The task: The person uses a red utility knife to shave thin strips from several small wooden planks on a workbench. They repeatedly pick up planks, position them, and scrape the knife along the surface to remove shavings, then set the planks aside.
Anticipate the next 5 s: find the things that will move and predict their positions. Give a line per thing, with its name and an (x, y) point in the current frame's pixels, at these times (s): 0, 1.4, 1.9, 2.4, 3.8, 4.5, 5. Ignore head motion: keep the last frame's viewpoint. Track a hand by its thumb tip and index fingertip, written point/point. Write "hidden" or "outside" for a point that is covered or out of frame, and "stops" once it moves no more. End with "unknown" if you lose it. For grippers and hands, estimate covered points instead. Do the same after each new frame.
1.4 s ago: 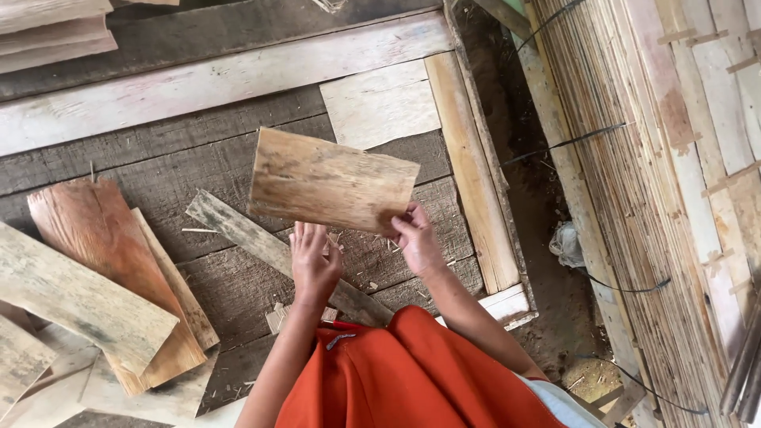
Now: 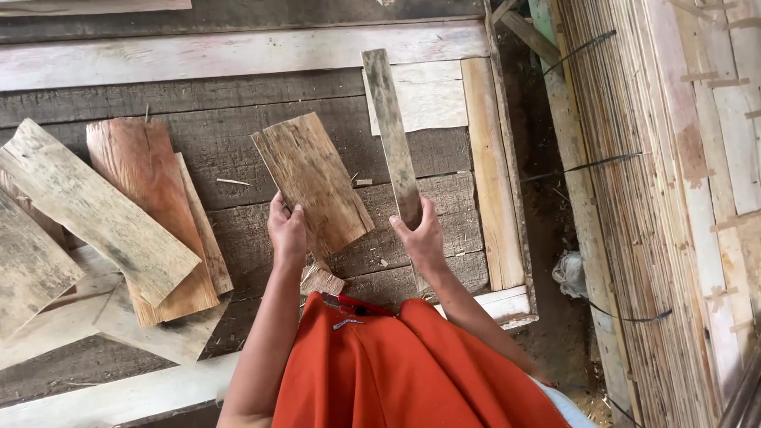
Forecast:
wide brown veneer plank: (313, 184) (263, 152) (313, 177) (294, 177) (295, 169) stops
long narrow grey wood strip: (392, 139) hidden (360, 139) (334, 167) stops
red utility knife: (357, 307) (357, 307) hidden hidden hidden (389, 222) (388, 226)
left hand: (296, 210)/(280, 193) (259, 197)/(234, 178) (305, 203)/(276, 185) (315, 202)/(312, 176) (346, 194)/(324, 165) (352, 192)/(333, 161) (354, 193)/(333, 162)
right hand: (386, 221)/(409, 201) (355, 252)/(342, 228) (374, 218)/(391, 189) (344, 220)/(356, 191) (364, 253)/(384, 229) (371, 249)/(389, 221) (370, 249)/(389, 222)

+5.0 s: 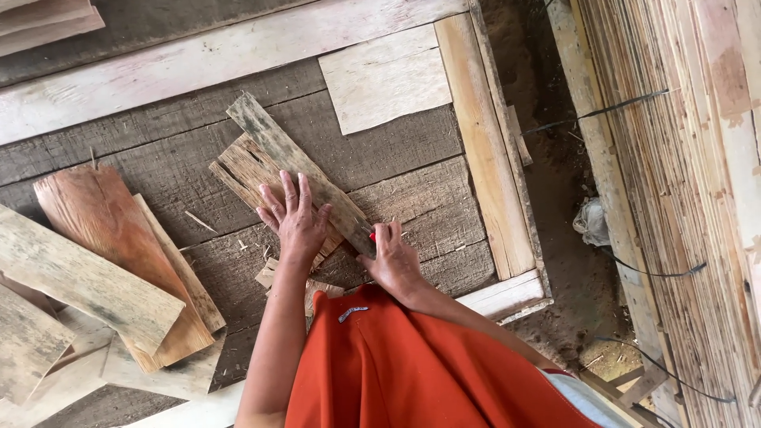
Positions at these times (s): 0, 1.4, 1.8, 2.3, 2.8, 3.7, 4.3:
long narrow grey wood strip: (303, 176) (320, 191) stops
red utility knife: (373, 238) (308, 156) (307, 160) (317, 179) (340, 201) (371, 235) (366, 196)
left hand: (333, 206)/(304, 175) (334, 217)/(303, 176) (335, 216)/(304, 176) (338, 220)/(304, 177) (338, 216)/(301, 175) (340, 213)/(300, 174) (310, 205)/(289, 183)
right hand: (359, 265)/(374, 233) (307, 168)/(315, 162) (306, 170)/(315, 165) (315, 189)/(322, 186) (339, 215)/(347, 210) (372, 245)/(378, 245) (359, 205)/(370, 195)

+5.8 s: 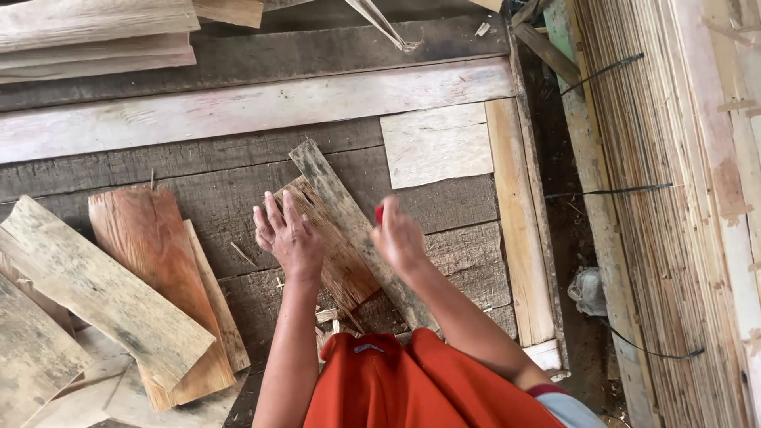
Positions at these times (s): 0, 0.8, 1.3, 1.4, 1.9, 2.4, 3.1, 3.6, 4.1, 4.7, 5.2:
wide brown veneer plank: (333, 247) (281, 248) (321, 231) (372, 230) (435, 221) (440, 219) (439, 217) (436, 216) (439, 216) (455, 206) (438, 222)
long narrow grey wood strip: (360, 233) (372, 209) (345, 275) stops
red utility knife: (380, 215) (410, 272) (438, 273) (461, 265) (485, 248) (471, 241) (469, 237) (467, 237) (470, 238) (523, 249) (478, 242)
left hand: (304, 221)/(286, 193) (229, 221)/(205, 210) (233, 253)/(218, 254) (295, 249)/(281, 243) (371, 245)/(363, 225) (382, 239)/(369, 219) (387, 240)/(375, 218) (387, 239)/(374, 216) (390, 227)/(374, 199) (385, 243)/(391, 249) (375, 254)/(379, 225)
right hand: (383, 231)/(384, 214) (396, 294)/(410, 261) (423, 248)/(429, 231) (449, 246)/(459, 234) (475, 252)/(482, 242) (463, 244)/(470, 223) (462, 240)/(470, 217) (461, 239)/(468, 217) (461, 239)/(466, 219) (532, 228)/(536, 229) (467, 241)/(475, 227)

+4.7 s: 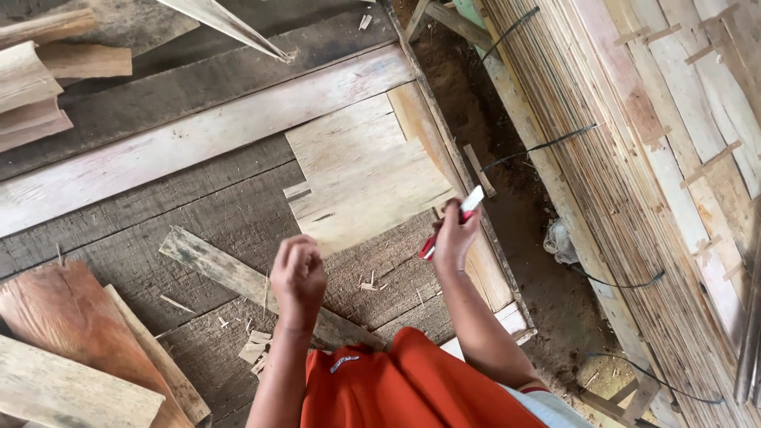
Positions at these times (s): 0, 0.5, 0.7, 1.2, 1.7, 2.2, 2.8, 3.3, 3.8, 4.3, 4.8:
wide brown veneer plank: (371, 199) (363, 218) (363, 217) (364, 216) (365, 214) (364, 214) (363, 212) (364, 212) (364, 212) (365, 212) (371, 214)
red utility knife: (451, 224) (412, 226) (405, 229) (406, 223) (404, 222) (406, 217) (407, 215) (408, 214) (412, 214) (408, 217) (380, 262)
left hand: (313, 252)/(317, 257) (312, 265)/(307, 235) (317, 262)/(308, 233) (326, 258)/(319, 236) (320, 255)/(316, 235) (326, 259)/(317, 233) (331, 258)/(317, 233) (334, 256)/(317, 231) (333, 255)/(317, 230) (332, 258)/(316, 231) (301, 279)/(296, 261)
right hand: (452, 201)/(459, 200) (402, 228)/(407, 212) (399, 230)/(404, 210) (399, 226)/(406, 202) (395, 221)/(404, 196) (404, 224)/(409, 223) (406, 223)/(409, 224) (406, 224)/(410, 222) (408, 222)/(412, 217) (398, 225)/(406, 205) (372, 275)/(379, 270)

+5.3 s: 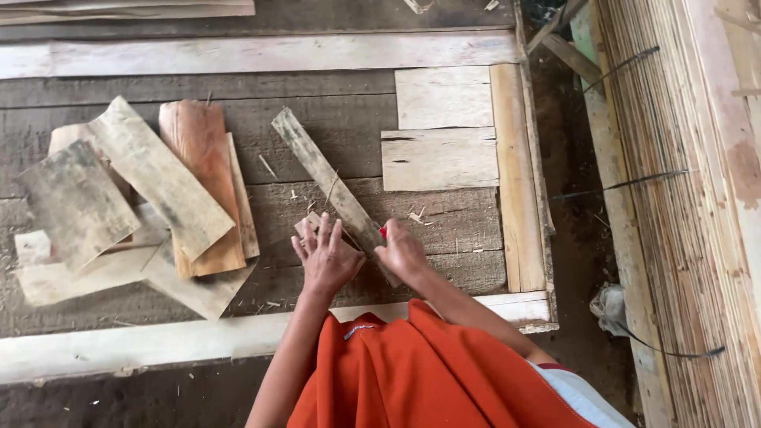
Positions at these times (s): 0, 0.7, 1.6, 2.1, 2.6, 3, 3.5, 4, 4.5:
long narrow grey wood strip: (338, 195) (264, 193) (231, 189) (238, 174) (138, 210) (109, 162) (216, 197) (222, 198) (222, 198)
red utility knife: (384, 233) (303, 259) (275, 231) (278, 229) (200, 258) (174, 240) (265, 261) (387, 276) (392, 260)
short dark-stained veneer plank: (78, 204) (78, 204) (78, 204) (67, 203) (69, 205) (53, 198) (116, 188) (304, 220) (310, 232)
left hand: (363, 259)/(340, 223) (258, 258)/(255, 245) (142, 228)/(149, 229) (106, 237)/(126, 243) (103, 251)/(107, 255) (72, 251)/(79, 257) (76, 230)/(61, 220) (248, 213)/(248, 199) (343, 233)/(347, 206)
right hand: (377, 254)/(387, 237) (308, 269)/(305, 257) (262, 249)/(272, 237) (261, 241)/(274, 232) (177, 264)/(185, 253) (145, 231)/(165, 221) (239, 251)/(251, 238) (389, 254)/(400, 250) (386, 238)/(388, 241)

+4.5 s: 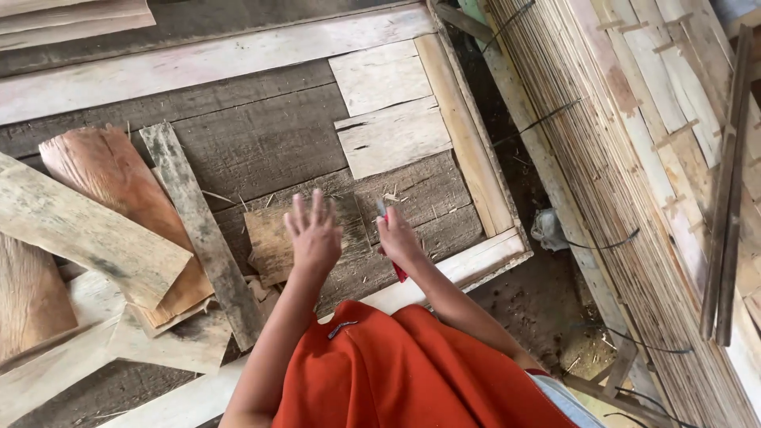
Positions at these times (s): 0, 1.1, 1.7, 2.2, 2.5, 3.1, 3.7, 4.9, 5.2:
red utility knife: (390, 240) (379, 236) (386, 226) (379, 214) (383, 237) (406, 228) hidden (439, 205) (439, 220)
short dark-stained veneer plank: (303, 238) (309, 233) (309, 233) (309, 233) (315, 239) (331, 234) (299, 217) (338, 209) (405, 206)
left hand: (337, 229)/(331, 202) (356, 219)/(354, 192) (355, 223)/(351, 193) (285, 239)/(261, 210) (274, 236)/(239, 213) (271, 225)/(268, 214) (252, 246)/(229, 236) (288, 229)/(269, 215) (367, 217)/(350, 202)
right hand: (378, 221)/(379, 223) (361, 214)/(364, 215) (371, 208)/(374, 209) (372, 222)/(378, 212) (365, 232)/(370, 224) (384, 214)/(388, 213) (401, 211)/(389, 197) (434, 199)/(431, 195) (436, 214)/(430, 204)

